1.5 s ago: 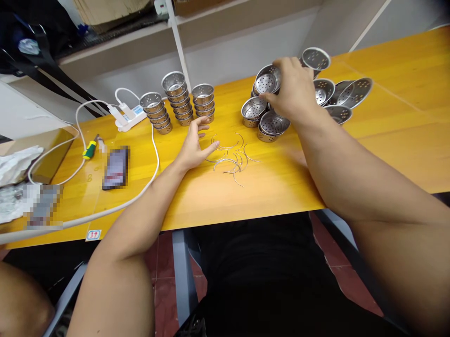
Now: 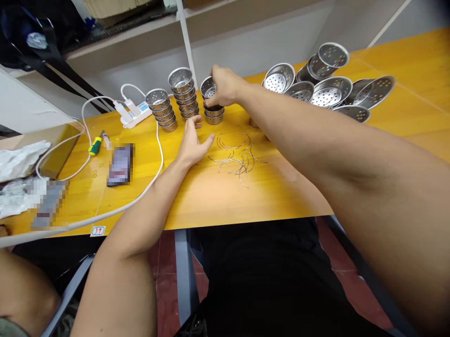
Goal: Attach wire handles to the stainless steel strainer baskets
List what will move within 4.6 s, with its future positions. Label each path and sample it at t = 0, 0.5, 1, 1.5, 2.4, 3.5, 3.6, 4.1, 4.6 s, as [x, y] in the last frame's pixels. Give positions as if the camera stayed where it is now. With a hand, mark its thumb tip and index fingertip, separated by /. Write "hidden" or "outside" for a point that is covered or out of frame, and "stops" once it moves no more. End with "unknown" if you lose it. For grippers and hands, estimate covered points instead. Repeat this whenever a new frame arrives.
perforated steel strainer basket: hidden [207, 125] [197, 122] [200, 124] [207, 124] [213, 130] stops
perforated steel strainer basket: [210, 89] [207, 115] [228, 123] [233, 122] stops
left hand: [213, 137]/[200, 118] [218, 137]/[202, 111] [209, 130]/[191, 114] [209, 132]/[194, 115] [220, 136]/[201, 111] [227, 152]/[211, 117] [229, 153]/[214, 118] [230, 147]/[215, 120] [231, 149]/[214, 120]
right hand: [205, 106]/[210, 80] [198, 131]/[199, 104] [224, 134]/[220, 112] [229, 153]/[223, 147] [233, 160]/[229, 161] [220, 124]/[225, 126] stops

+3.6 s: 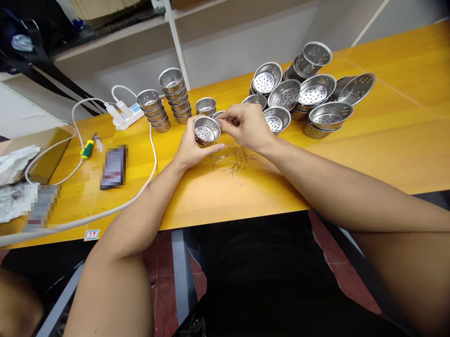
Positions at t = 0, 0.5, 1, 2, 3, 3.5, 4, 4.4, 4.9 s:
perforated steel strainer basket: [207, 130] [206, 131] [206, 131] [206, 130] [205, 129] [207, 129] [279, 63] [271, 77] [274, 85]
thin curved wire handle: [216, 120] [215, 123] [215, 122] [209, 127] [208, 130] hidden hidden hidden hidden
right hand: [213, 123]/[215, 127] [213, 123]/[211, 126] [211, 123]/[213, 126] [207, 136]/[217, 131] [215, 144]/[205, 140] [212, 143]/[213, 139] [276, 82]/[272, 74] [267, 93]/[264, 86] [260, 98]/[262, 87]

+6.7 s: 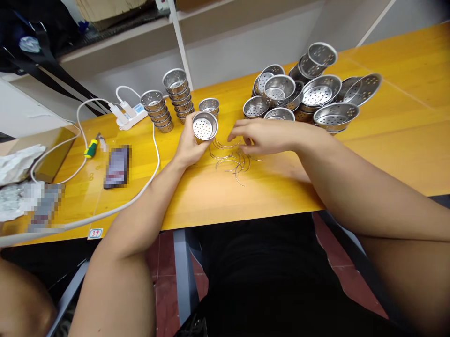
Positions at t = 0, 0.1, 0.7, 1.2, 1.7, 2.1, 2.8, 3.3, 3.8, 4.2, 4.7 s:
thin curved wire handle: hidden hidden [226, 155] [228, 153] [224, 137] [226, 112] [224, 111] [219, 117] [217, 121] [214, 124] [213, 130]
left hand: [216, 139]/[202, 114] [216, 138]/[201, 113] [218, 139]/[202, 117] [216, 139]/[201, 117] [217, 140]/[200, 114] [216, 142]/[200, 113] [218, 143]/[203, 116] [219, 144]/[204, 119] [224, 153]/[209, 119] [221, 146]/[210, 121] [224, 148]/[214, 122]
right hand: [239, 149]/[225, 143] [248, 156]/[227, 148] [230, 156]/[228, 161] [234, 154]/[230, 157] [222, 140]/[224, 134] [219, 123]/[221, 116] [222, 119]/[225, 117] [217, 126]/[220, 122] [215, 129]/[215, 124] [212, 127]/[214, 125] [214, 137]/[222, 130]

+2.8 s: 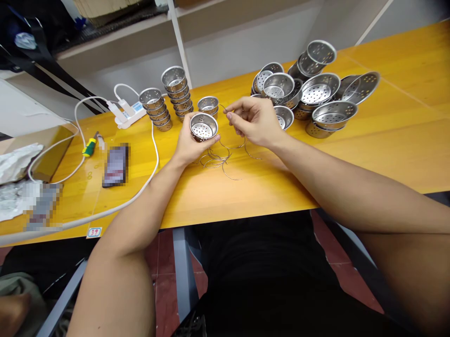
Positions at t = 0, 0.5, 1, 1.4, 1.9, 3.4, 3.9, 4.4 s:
perforated steel strainer basket: [203, 127] [206, 129] [209, 130] [208, 130] [210, 130] [210, 130] [219, 126] [288, 70]
thin curved wire handle: [223, 109] [218, 115] [216, 119] [213, 122] [212, 128] [211, 132] hidden hidden
left hand: [217, 141]/[202, 114] [218, 142]/[203, 117] [223, 152]/[208, 118] [220, 145]/[209, 119] [223, 146]/[213, 120] [219, 147]/[208, 118] [222, 151]/[210, 112] [219, 144]/[209, 115]
right hand: [221, 117]/[224, 115] [216, 124]/[220, 120] [214, 127]/[214, 123] [211, 124]/[213, 124] [213, 135]/[221, 128] [212, 149]/[206, 140] [217, 143]/[210, 107] [273, 93]/[289, 51]

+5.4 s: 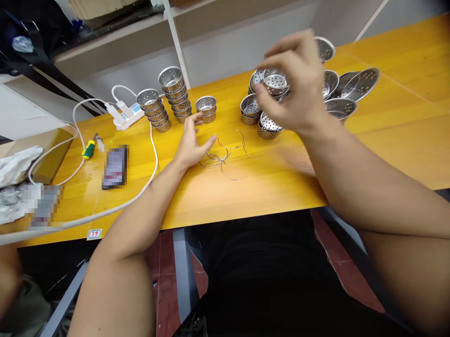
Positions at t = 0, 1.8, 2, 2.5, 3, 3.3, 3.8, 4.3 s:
perforated steel strainer basket: [206, 105] [199, 117] [199, 116] [199, 117] [211, 112] [209, 118] stops
perforated steel strainer basket: hidden [199, 131] [198, 131] [199, 128] [191, 119] [192, 124] [190, 124] [195, 123]
left hand: [216, 140]/[202, 115] [209, 138]/[192, 113] [212, 136]/[195, 114] [211, 132]/[203, 118] [203, 132]/[185, 106] [203, 132]/[187, 113] [203, 131]/[185, 116] [207, 134]/[189, 113]
right hand: [252, 94]/[247, 75] [202, 128]/[204, 128] [200, 128]/[204, 129] [206, 119]/[208, 119] [215, 121]/[210, 122] [213, 127]/[207, 123] [225, 143]/[229, 147] [209, 167]/[208, 162]

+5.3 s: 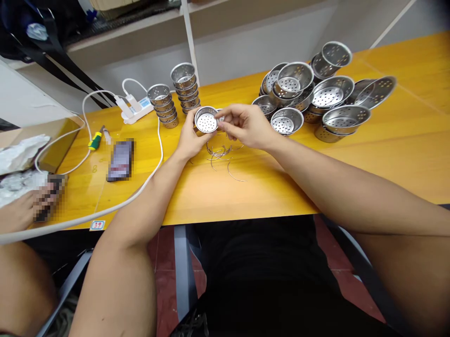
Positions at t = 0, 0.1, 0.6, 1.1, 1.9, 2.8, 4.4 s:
thin curved wire handle: [217, 117] [221, 110] [219, 110] [222, 109] [217, 112] [217, 118] [213, 124]
left hand: [218, 134]/[204, 109] [218, 135]/[204, 110] [220, 136]/[204, 113] [218, 133]/[204, 107] [222, 138]/[206, 112] [228, 145]/[213, 116] [221, 136]/[210, 115]
right hand: [211, 127]/[214, 125] [215, 114]/[218, 114] [215, 112]/[217, 111] [217, 112]/[221, 112] [213, 115]/[217, 114] [213, 122]/[213, 118] [211, 133]/[216, 121]

